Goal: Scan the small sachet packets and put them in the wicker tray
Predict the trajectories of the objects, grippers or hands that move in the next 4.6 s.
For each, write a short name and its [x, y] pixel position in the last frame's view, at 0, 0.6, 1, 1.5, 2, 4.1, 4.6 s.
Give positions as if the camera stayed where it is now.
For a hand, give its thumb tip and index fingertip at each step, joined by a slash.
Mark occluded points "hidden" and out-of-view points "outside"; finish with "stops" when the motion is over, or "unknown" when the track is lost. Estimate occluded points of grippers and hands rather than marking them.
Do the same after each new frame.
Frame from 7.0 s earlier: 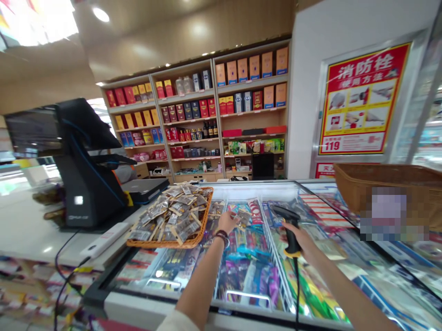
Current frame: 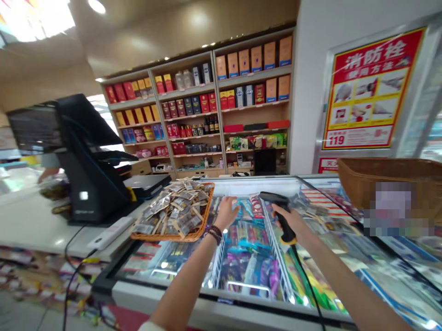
black handheld barcode scanner: [280, 209] [255, 209] [259, 209] [272, 210] [280, 212] [323, 221] [256, 204]
small clear sachet packet: hidden hidden [194, 182] [241, 185] [252, 199] hidden hidden
left hand: [237, 206]/[237, 199] [196, 185]/[184, 181] [195, 189]/[192, 186] [236, 190]/[235, 191] [253, 207]/[246, 209] [260, 209]/[263, 201] [197, 190]/[191, 184]
right hand: [269, 204]/[274, 212] [246, 205]/[252, 213] [249, 206]/[254, 216] [262, 208]/[266, 216] [269, 212]/[275, 226] [308, 215]/[314, 227] [246, 199]/[250, 207]

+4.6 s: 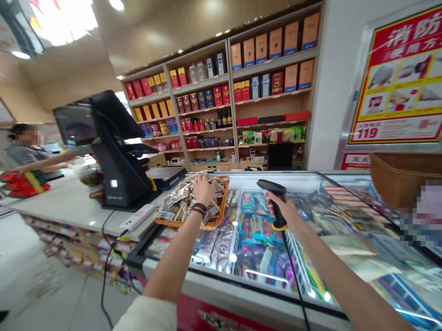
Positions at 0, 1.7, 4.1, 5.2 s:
black handheld barcode scanner: [276, 197] [309, 206] [350, 215] [271, 198]
left hand: [213, 181]/[208, 175] [269, 193]/[263, 193] [295, 202]/[291, 200] [202, 178]/[195, 175]
right hand: [265, 192]/[269, 200] [296, 202]/[301, 214] [337, 211]/[343, 224] [263, 199]/[269, 208]

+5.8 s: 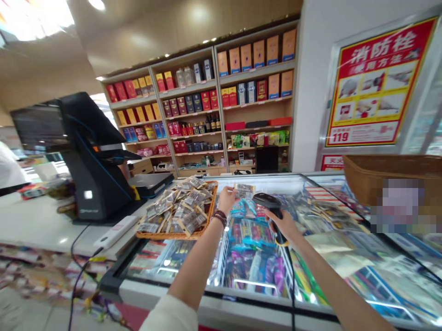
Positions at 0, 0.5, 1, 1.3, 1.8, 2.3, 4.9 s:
black handheld barcode scanner: [271, 207] [285, 209] [269, 215] [270, 215] [291, 207] [386, 217] [283, 211]
small clear sachet packet: hidden [254, 196] [253, 197] [253, 198] [286, 200] [327, 203] hidden
right hand: [263, 208]/[268, 216] [276, 211]/[282, 222] [267, 222]/[272, 230] [267, 222]/[272, 229] [285, 212]/[292, 222] [368, 213]/[376, 229] [274, 212]/[278, 224]

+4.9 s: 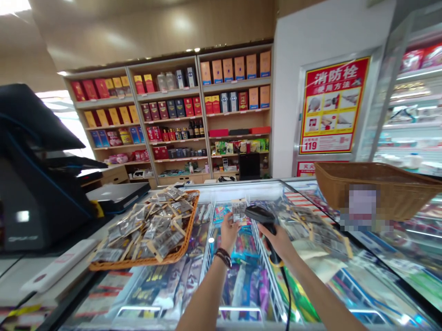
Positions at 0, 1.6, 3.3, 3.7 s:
black handheld barcode scanner: [265, 222] [370, 228] [256, 219] [265, 220]
small clear sachet packet: [239, 210] [309, 217] hidden hidden
left hand: [241, 220]/[234, 214] [310, 222]/[307, 212] unknown
right hand: [256, 223]/[261, 236] [354, 222]/[358, 235] [248, 218]/[253, 226] [255, 218]/[261, 230]

